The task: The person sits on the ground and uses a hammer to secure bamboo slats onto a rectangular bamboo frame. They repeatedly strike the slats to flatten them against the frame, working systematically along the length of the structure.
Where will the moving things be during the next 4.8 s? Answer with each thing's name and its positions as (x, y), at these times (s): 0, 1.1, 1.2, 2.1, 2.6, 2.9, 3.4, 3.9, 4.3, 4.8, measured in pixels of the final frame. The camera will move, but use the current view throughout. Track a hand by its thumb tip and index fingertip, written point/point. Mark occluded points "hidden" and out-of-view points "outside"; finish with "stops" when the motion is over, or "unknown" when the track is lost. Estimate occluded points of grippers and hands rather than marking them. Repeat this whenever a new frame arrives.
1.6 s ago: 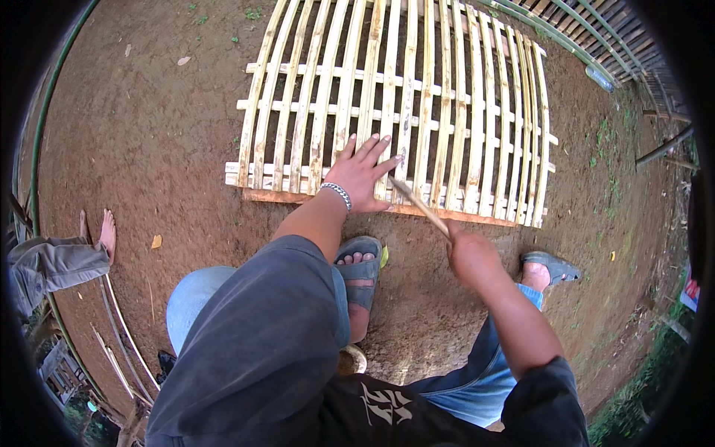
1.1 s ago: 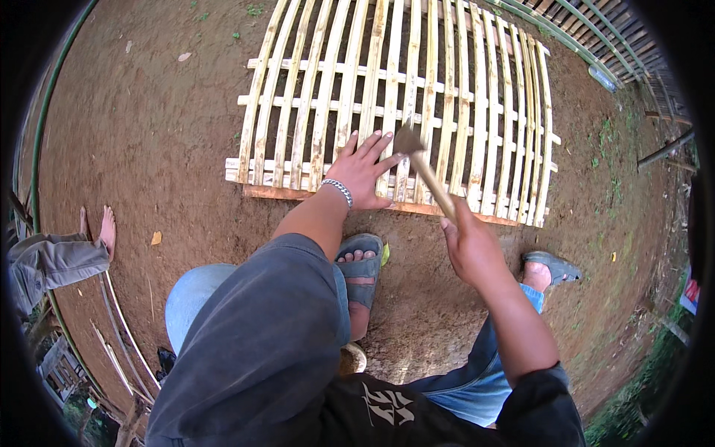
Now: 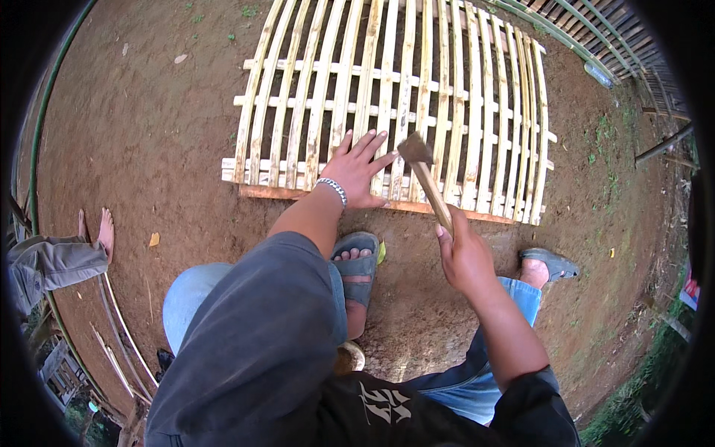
wooden-handled hatchet: (432, 191) (414, 234) (414, 231) (441, 223) (439, 207) (441, 202) (451, 192) (477, 211) (440, 225) (446, 227)
right hand: (437, 234)/(444, 211) (432, 263)/(435, 240) (428, 264)/(430, 239) (445, 254)/(451, 237) (444, 240)/(453, 220) (459, 234)/(463, 217) (461, 222)/(469, 205) (460, 236)/(474, 216) (445, 257)/(452, 237) (460, 258)/(461, 236)

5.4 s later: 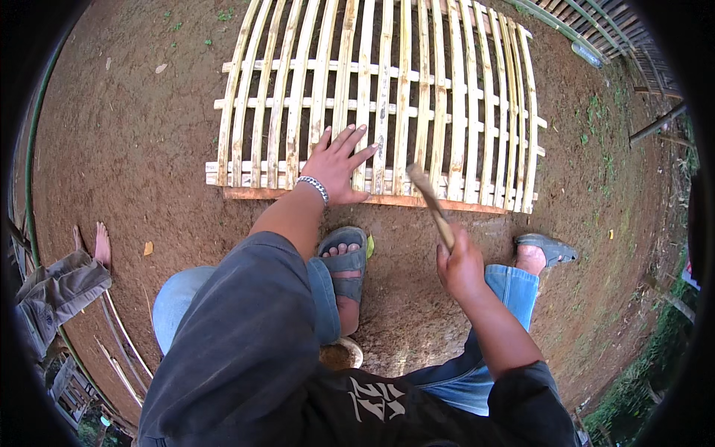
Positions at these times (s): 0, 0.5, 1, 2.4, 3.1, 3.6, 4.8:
wooden-handled hatchet: (436, 210) (428, 233) (457, 237) (472, 212) (453, 219) (429, 205) (426, 204)
left hand: (365, 195)/(374, 147) (362, 191)/(369, 142) (380, 184)/(365, 133) (392, 177)/(369, 124) stops
right hand: (442, 243)/(447, 221) (445, 262)/(447, 244) (449, 271)/(461, 252) (450, 232)/(454, 224) (432, 239)/(441, 229) (424, 237)/(435, 225) (461, 245)/(450, 220)

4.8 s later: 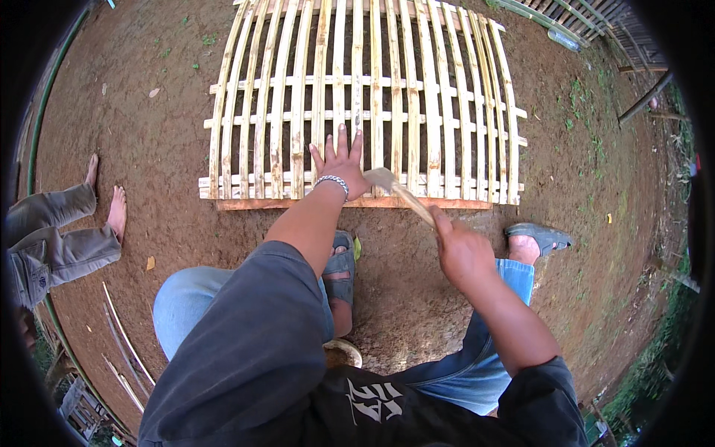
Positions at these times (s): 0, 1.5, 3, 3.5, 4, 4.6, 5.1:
wooden-handled hatchet: (411, 201) (448, 238) (429, 219) (458, 223) (426, 225) (444, 178) (446, 184)
right hand: (449, 239)/(436, 215) (444, 270)/(455, 253) (426, 250)/(436, 243) (428, 249)/(440, 238) (429, 256)/(438, 242) (463, 226)/(461, 199) (454, 223)/(464, 199)

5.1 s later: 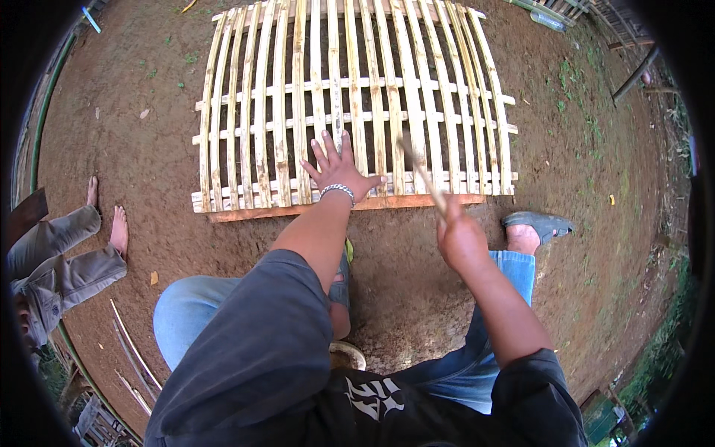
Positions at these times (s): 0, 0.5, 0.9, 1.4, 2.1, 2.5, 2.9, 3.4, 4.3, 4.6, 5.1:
wooden-handled hatchet: (426, 179) (432, 222) (505, 199) (452, 206) (438, 207) (470, 199) (446, 209) (469, 194) (440, 228) (492, 207) (476, 208)
left hand: (380, 183)/(338, 134) (377, 181)/(335, 132) (396, 210)/(409, 161) (389, 212)/(406, 180) (391, 211)/(405, 181) (391, 212)/(407, 179) (392, 211)/(406, 178) (390, 209)/(404, 175) (391, 212)/(404, 177) (400, 207)/(423, 161) (398, 211)/(424, 163)
right hand: (438, 218)/(446, 192) (436, 253)/(445, 237) (475, 229)/(491, 213) (443, 238)/(460, 219) (439, 238)/(450, 222) (456, 230)/(469, 215) (447, 242)/(456, 228) (451, 234)/(463, 219) (438, 262)/(447, 252) (475, 243)/(490, 228) (455, 235)/(468, 223)

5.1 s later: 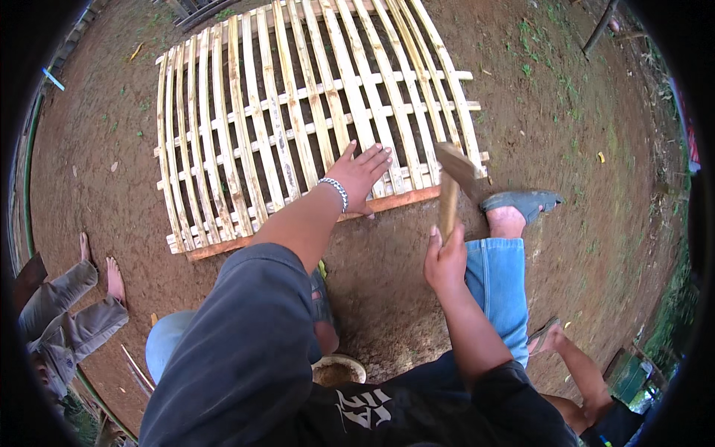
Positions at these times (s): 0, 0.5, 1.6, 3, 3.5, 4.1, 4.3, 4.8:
wooden-handled hatchet: (449, 199) (435, 204) (418, 212) (420, 202) (419, 208) (434, 198) (445, 204) (434, 217)
right hand: (430, 232)/(443, 217) (428, 238)/(438, 230) (421, 244)/(433, 231) (432, 232)/(441, 221) (431, 238)/(439, 225) (438, 236)/(449, 217) (446, 238)/(458, 223) (443, 233)/(453, 225)

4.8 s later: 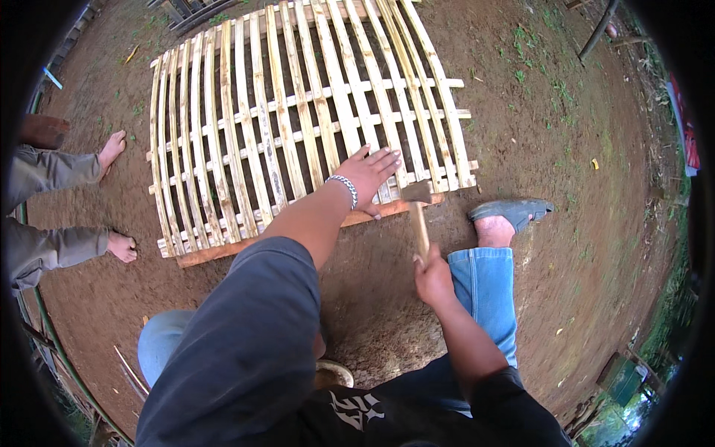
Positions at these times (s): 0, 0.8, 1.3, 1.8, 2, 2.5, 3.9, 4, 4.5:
wooden-handled hatchet: (419, 223) (438, 202) (427, 191) (439, 166) (447, 146) (465, 180) (440, 216) (465, 205) (496, 215)
left hand: (376, 215)/(398, 159) (378, 214)/(397, 159) (378, 212)/(399, 158) (381, 212)/(404, 153) (377, 211)/(398, 153) (380, 207)/(402, 152) (392, 213)/(416, 164) stops
right hand: (428, 240)/(439, 232) (431, 239)/(443, 224) (431, 231)/(442, 209) (454, 207)/(465, 188) (455, 200)/(465, 176) (448, 213)/(460, 196) (435, 248)/(449, 232) (446, 240)/(462, 226) (451, 232)/(462, 225)

